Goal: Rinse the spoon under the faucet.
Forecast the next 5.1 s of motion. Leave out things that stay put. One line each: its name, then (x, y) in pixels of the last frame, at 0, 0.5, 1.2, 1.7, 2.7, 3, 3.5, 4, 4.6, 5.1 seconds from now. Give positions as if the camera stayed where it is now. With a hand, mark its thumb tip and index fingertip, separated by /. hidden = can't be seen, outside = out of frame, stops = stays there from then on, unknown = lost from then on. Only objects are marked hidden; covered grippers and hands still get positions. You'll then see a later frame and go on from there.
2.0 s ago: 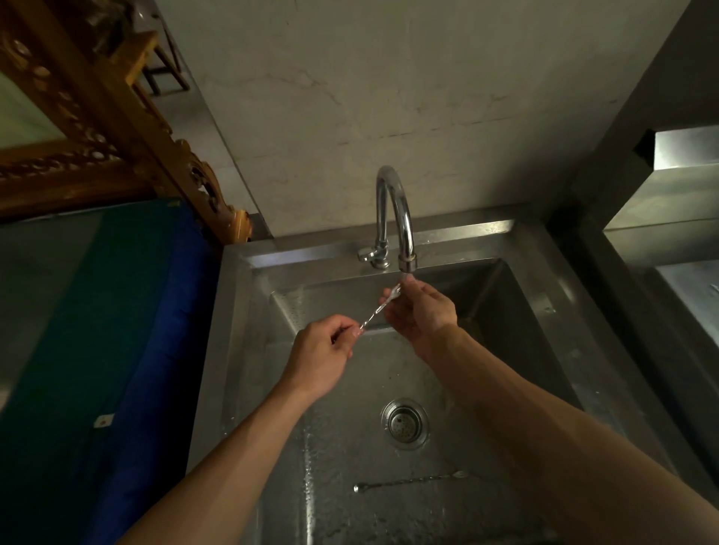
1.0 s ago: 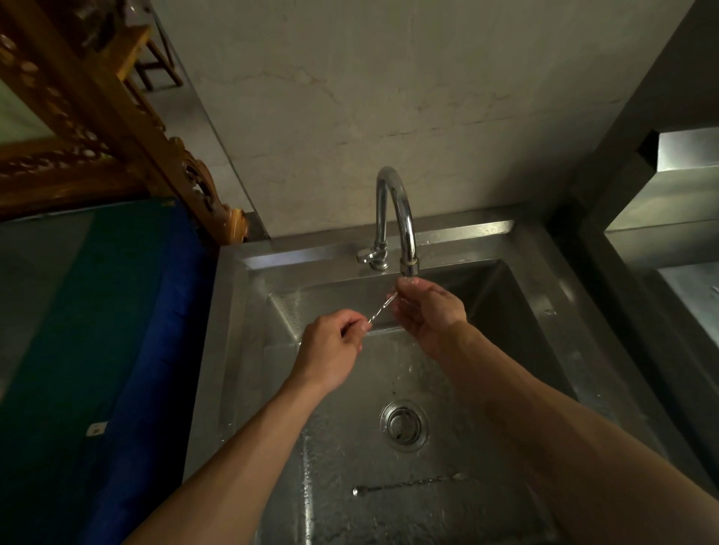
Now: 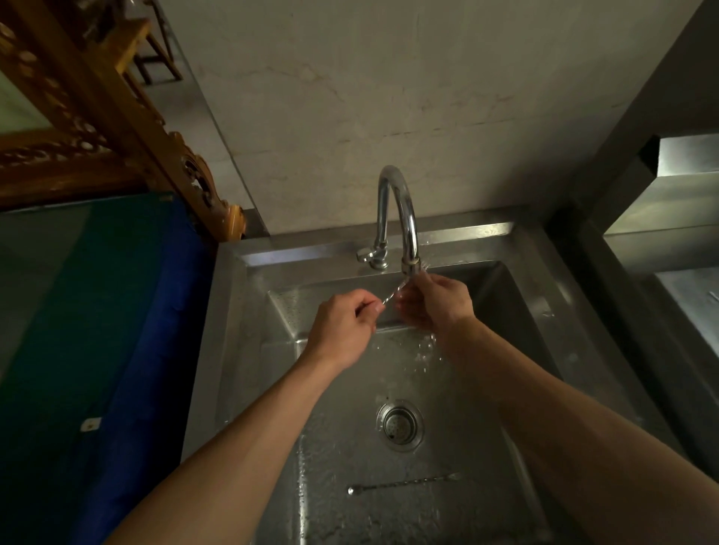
twisted metal bar spoon with fork end: (385, 301) (424, 283) (493, 269) (484, 273) (377, 295) (355, 307) (359, 312) (362, 314) (378, 308) (406, 305)
left hand: (378, 301)/(381, 311) (395, 295)/(396, 303) (405, 283)/(409, 280) (408, 289)/(408, 284) (373, 297)/(372, 306) (345, 312)/(348, 321) (348, 316)/(351, 330) (352, 318)/(354, 337) (371, 311)/(373, 328) (366, 273)/(365, 262)
right hand: (406, 276)/(403, 286) (465, 258)/(458, 265) (514, 260)/(514, 265) (503, 264)/(508, 271) (388, 287)/(385, 283) (412, 271)/(404, 277) (412, 272)/(402, 283) (410, 272)/(402, 282) (392, 285)/(390, 292) (418, 276)/(414, 283)

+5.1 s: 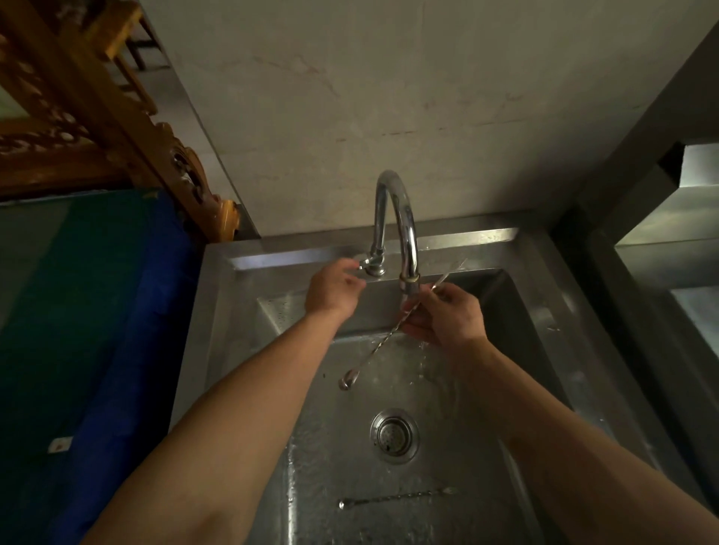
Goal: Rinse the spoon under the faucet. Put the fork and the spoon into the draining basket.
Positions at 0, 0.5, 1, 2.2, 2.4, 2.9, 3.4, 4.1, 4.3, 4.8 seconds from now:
twisted metal bar spoon with fork end: (403, 320) (401, 312) (394, 312) (413, 306) (410, 321) (324, 371) outside outside outside outside
left hand: (361, 282)/(360, 270) (358, 266)/(360, 263) (359, 269)/(357, 273) (391, 287)/(388, 303) (386, 332)/(389, 325) (269, 382)/(277, 372) outside unknown
right hand: (417, 289)/(412, 297) (416, 284)/(411, 288) (407, 284)/(405, 285) (430, 281)/(420, 288) (437, 298)/(425, 303) (351, 351)/(340, 359) outside outside outside outside

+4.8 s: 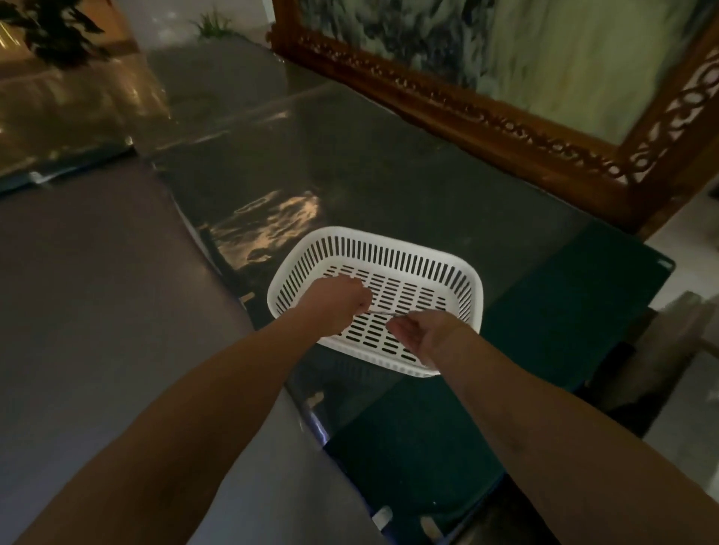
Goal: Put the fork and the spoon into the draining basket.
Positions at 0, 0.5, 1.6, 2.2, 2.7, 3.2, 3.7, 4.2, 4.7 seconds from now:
left hand: (352, 306)/(358, 311) (344, 316)/(347, 316) outside outside outside outside outside outside outside
right hand: (402, 318)/(394, 320) (389, 327)/(382, 332) outside outside outside outside outside outside outside

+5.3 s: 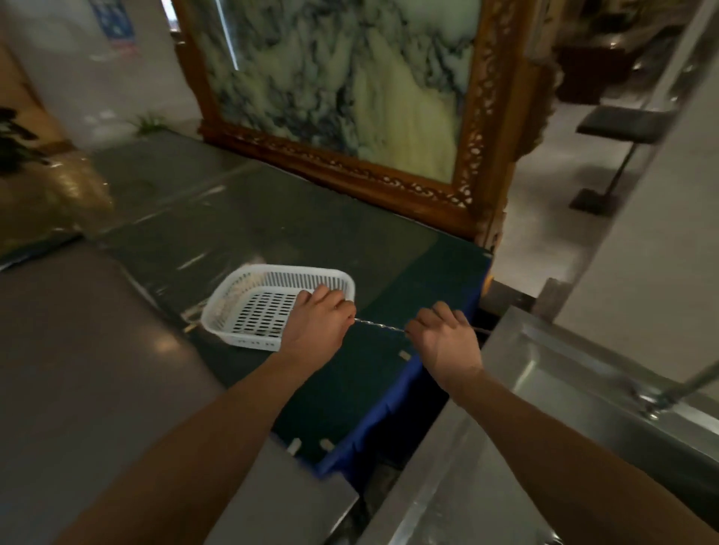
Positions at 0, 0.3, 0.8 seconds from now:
twisted metal bar spoon with fork end: (384, 326) (311, 308) (283, 300)
left hand: (344, 318)/(344, 313) (279, 319)/(281, 302) (268, 305)/(272, 294)
right hand: (420, 349)/(420, 344) (349, 323)/(342, 314) (302, 308)/(296, 296)

